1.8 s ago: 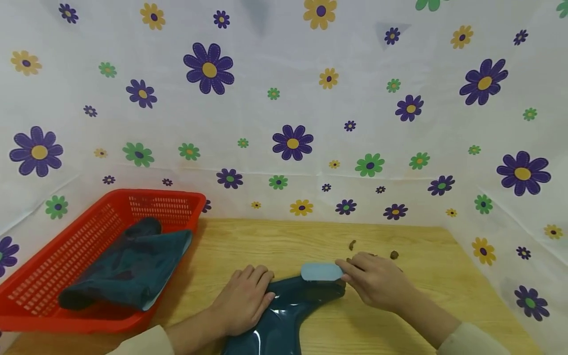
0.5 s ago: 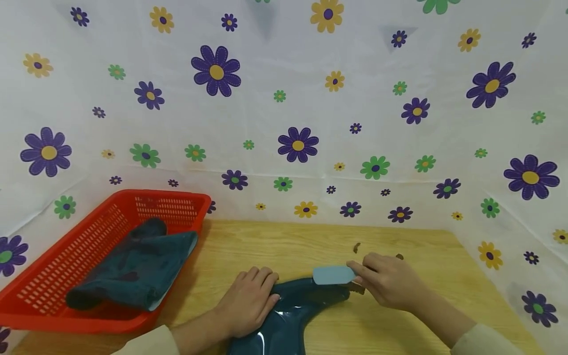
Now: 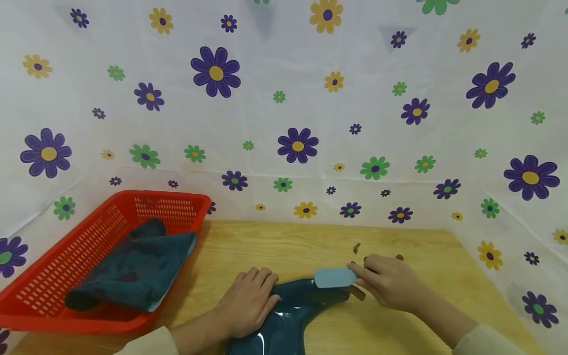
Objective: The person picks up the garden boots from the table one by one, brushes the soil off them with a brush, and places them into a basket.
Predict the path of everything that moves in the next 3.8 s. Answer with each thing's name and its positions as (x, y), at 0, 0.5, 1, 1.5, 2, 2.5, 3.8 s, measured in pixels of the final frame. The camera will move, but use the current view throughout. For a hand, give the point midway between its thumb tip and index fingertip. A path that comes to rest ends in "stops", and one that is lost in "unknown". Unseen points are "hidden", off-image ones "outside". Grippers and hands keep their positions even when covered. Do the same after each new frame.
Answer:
dark teal rubber boot: (281, 324) (281, 324) (281, 324) (281, 324) (280, 325) (280, 324) (287, 296)
light blue brush: (340, 278) (371, 282) (384, 278) (393, 267) (394, 264) (388, 269) (340, 289)
curved strip of brown soil: (357, 292) (358, 297) (362, 292) (371, 261) (379, 232) stops
right hand: (339, 267) (367, 274) (382, 272) (388, 270) (392, 265) (387, 270) (339, 284)

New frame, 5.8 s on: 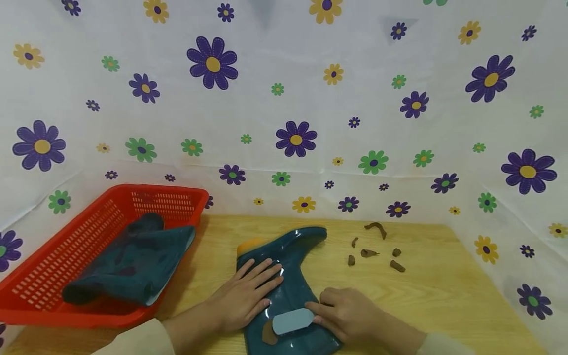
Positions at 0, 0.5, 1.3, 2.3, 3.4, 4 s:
light blue brush: (297, 319) (312, 313) (304, 318) (302, 313) (276, 321) (270, 329)
right hand: (299, 304) (311, 299) (304, 303) (300, 298) (280, 303) (276, 308)

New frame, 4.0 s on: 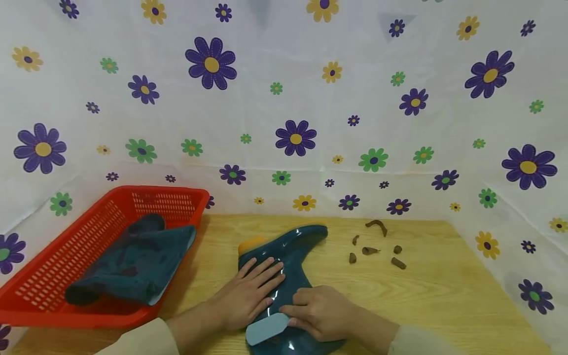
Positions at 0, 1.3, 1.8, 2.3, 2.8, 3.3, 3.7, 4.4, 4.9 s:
light blue brush: (272, 327) (267, 334) (290, 315) (309, 303) (287, 315) (294, 315) (295, 311) (301, 314) (304, 292)
brown soil clump: hidden hidden (278, 335) (287, 322) (287, 323) (288, 325) (288, 327) (283, 323) (278, 321)
right hand: (278, 307) (273, 311) (291, 298) (308, 285) (290, 296) (294, 296) (296, 293) (302, 295) (306, 283)

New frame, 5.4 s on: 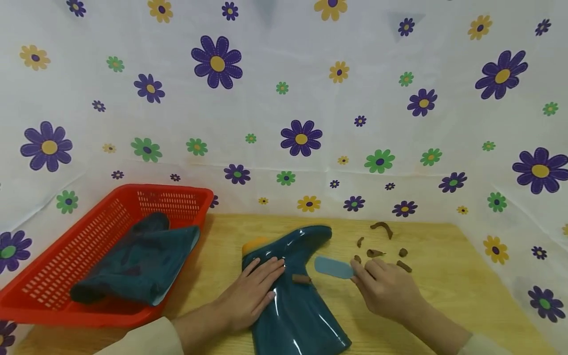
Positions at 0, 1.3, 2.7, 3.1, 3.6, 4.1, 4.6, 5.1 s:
dark teal rubber boot: (289, 290) (289, 290) (287, 289) (287, 288) (298, 248) (284, 269) (274, 275) (270, 273)
light blue brush: (338, 269) (377, 248) (373, 256) (372, 257) (370, 256) (369, 258) (369, 256) (320, 245)
brown soil clump: (302, 279) (347, 239) (346, 229) stops
brown soil clump: hidden hidden hidden hidden hidden (292, 240) (266, 252) (266, 252)
left hand: (273, 275) (263, 291) outside (287, 342) (284, 257) (260, 224) (248, 229) (243, 225)
right hand: (333, 268) (374, 251) (369, 257) (368, 258) (366, 258) (366, 258) (364, 257) (324, 242)

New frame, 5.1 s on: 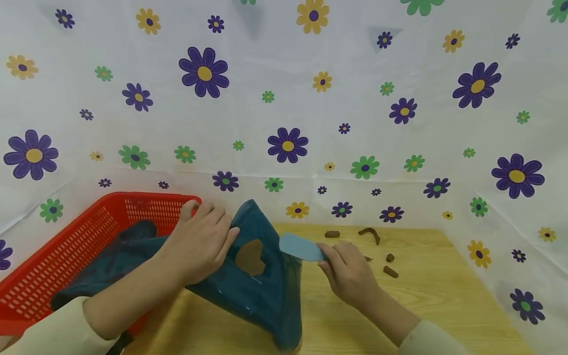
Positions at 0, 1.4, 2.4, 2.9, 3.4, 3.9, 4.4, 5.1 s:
light blue brush: (305, 249) (262, 266) (260, 245) (261, 272) (255, 259) (265, 253) (270, 271) (264, 267)
brown soil clump: (251, 257) (240, 257) (244, 265) (241, 261) (244, 271) (246, 267) (240, 266) hidden
right hand: (309, 247) (272, 258) (267, 246) (266, 262) (263, 253) (269, 250) (274, 263) (270, 258)

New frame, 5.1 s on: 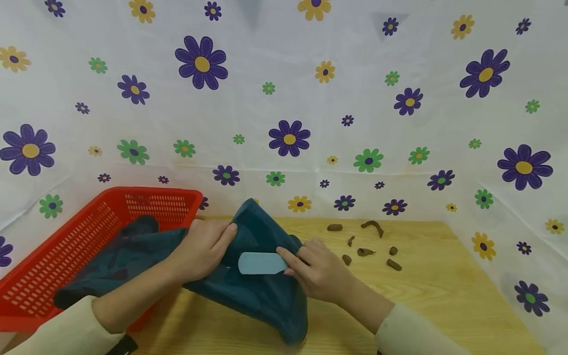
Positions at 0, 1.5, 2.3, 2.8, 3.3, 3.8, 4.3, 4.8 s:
dark teal rubber boot: (257, 278) (256, 278) (255, 280) (259, 280) (254, 276) (252, 276) (248, 272) (215, 223)
light blue brush: (266, 263) (284, 275) (289, 272) (260, 277) (335, 256) (352, 252) (363, 257) (361, 262)
brown soil clump: hidden (252, 266) (260, 269) (257, 265) (303, 268) (379, 298) stops
left hand: (231, 233) (226, 235) (222, 238) (228, 236) (220, 236) (219, 234) (222, 228) (212, 173)
right hand: (272, 254) (289, 265) (292, 263) (270, 265) (334, 253) (351, 249) (361, 255) (360, 260)

